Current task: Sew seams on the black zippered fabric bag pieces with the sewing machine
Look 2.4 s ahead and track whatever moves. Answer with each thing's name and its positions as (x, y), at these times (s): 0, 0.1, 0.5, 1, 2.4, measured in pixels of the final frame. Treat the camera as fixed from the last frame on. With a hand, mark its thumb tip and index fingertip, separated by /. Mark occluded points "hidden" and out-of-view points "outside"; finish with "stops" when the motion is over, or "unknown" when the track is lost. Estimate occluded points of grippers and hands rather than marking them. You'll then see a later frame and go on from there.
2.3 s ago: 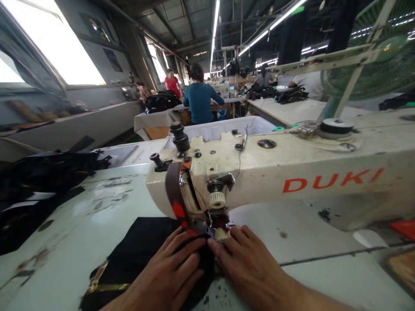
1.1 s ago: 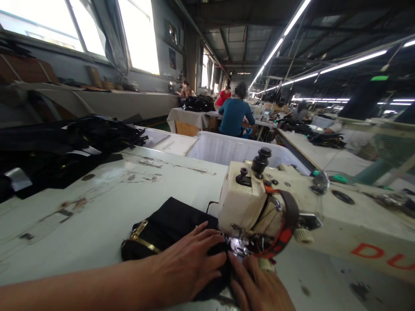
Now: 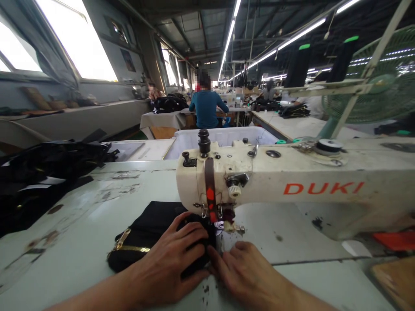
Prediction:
black pouch with gold zipper: (159, 235) (159, 234) (158, 229) (159, 224) (165, 217)
left hand: (206, 268)/(208, 257) (205, 269)/(210, 252) (205, 266)/(206, 250) (203, 252)/(207, 243) (175, 257)/(180, 204)
right hand: (222, 265)/(210, 246) (218, 269)/(210, 247) (214, 263)/(211, 246) (214, 251)/(211, 236) (221, 248)/(216, 239)

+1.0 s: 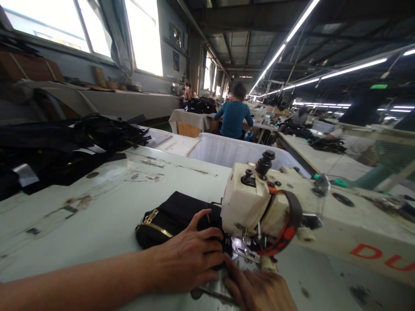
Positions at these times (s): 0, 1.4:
black pouch with gold zipper: (180, 225) (189, 221)
left hand: (222, 276)/(226, 266) (192, 269)/(204, 211)

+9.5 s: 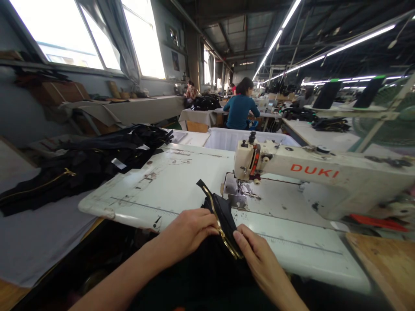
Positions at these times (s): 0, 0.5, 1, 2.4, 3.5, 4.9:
black pouch with gold zipper: (219, 242) (216, 229) (221, 245) (206, 279) (210, 275) (207, 271)
left hand: (217, 230)/(218, 237) (184, 193)/(184, 183) (210, 224)/(212, 208) (216, 263)/(222, 261) (216, 252)/(226, 243) (210, 254)/(221, 244)
right hand: (235, 232)/(241, 250) (243, 235)/(242, 249) (255, 247)/(251, 224) (227, 253)/(215, 249) (231, 242)/(220, 242) (226, 244)/(215, 241)

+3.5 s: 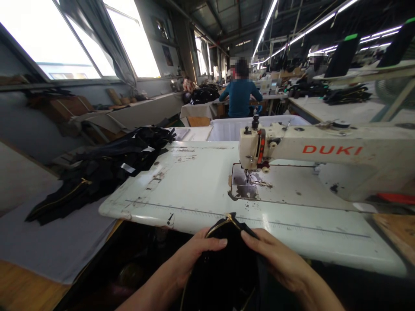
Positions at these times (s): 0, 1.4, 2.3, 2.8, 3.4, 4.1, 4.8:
black pouch with gold zipper: (226, 268) (222, 265) (220, 259) (216, 268) (216, 268) (218, 264) (224, 259)
left hand: (228, 246)/(239, 235) (223, 249)/(234, 237) (219, 245)/(221, 229) (219, 235)/(227, 232) (221, 256)/(225, 250) (220, 255)/(227, 244) (217, 250)/(228, 239)
right hand: (244, 234)/(233, 234) (239, 238)/(227, 235) (231, 233)/(228, 244) (228, 247)/(220, 246) (228, 234)/(215, 239) (232, 235)/(222, 218) (235, 234)/(223, 219)

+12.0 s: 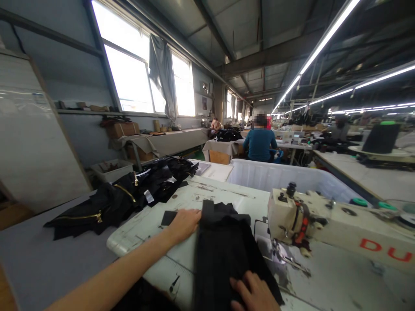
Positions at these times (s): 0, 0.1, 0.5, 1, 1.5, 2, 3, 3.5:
black zippered bag piece: (178, 219) (179, 219) (186, 218) (181, 230) (182, 257) (178, 254) (148, 202) (148, 202)
black zippered bag piece with loose tabs: hidden (231, 259) (233, 257) (244, 253) (241, 261) (245, 260) (234, 275) (227, 285)
left hand: (199, 216)/(200, 211) (203, 221)/(205, 217) (198, 200)/(191, 203) (194, 207)/(188, 210) (193, 212)/(184, 216) (188, 224)/(192, 217) (195, 228)/(198, 216) (236, 282)/(237, 272)

